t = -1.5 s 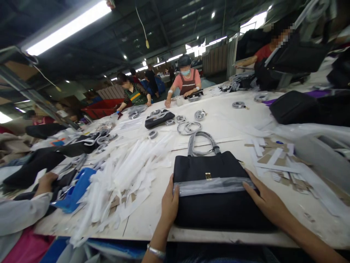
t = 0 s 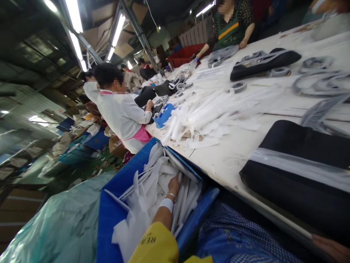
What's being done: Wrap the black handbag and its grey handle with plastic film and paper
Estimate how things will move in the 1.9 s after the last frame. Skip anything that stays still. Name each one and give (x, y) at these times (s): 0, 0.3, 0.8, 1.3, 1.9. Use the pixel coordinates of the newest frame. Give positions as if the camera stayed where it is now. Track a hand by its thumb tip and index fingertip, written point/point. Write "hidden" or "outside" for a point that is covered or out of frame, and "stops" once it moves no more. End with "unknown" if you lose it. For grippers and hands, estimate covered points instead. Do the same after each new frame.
white foam wrapping strip: hidden (167, 179) (334, 219) hidden hidden
left hand: (183, 177)/(180, 175) (166, 166)/(165, 169) (250, 151)/(240, 139) outside outside

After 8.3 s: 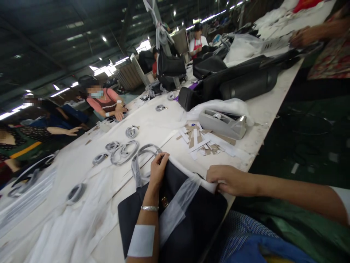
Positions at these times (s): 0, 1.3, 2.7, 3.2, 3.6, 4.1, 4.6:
black handbag with grey handles: (178, 216) (176, 218) (157, 224) (157, 224) (174, 211) (167, 220) (168, 207)
left hand: (168, 154)/(169, 156) (186, 161)/(184, 169) unknown
right hand: (221, 187)/(212, 190) (208, 200)/(206, 179) unknown

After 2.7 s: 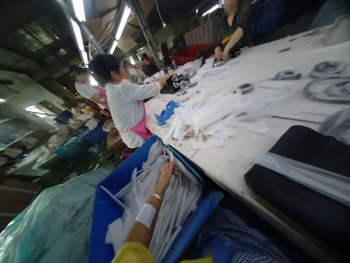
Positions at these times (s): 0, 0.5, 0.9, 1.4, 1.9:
black handbag with grey handles: (306, 179) (306, 179) outside (332, 196) outside
white foam wrapping strip: hidden hidden (174, 156) (173, 176) (273, 111)
left hand: (174, 158)/(178, 165) (184, 160)/(184, 161) (178, 155)/(180, 161) (180, 184)/(182, 183) (291, 120)/(282, 123)

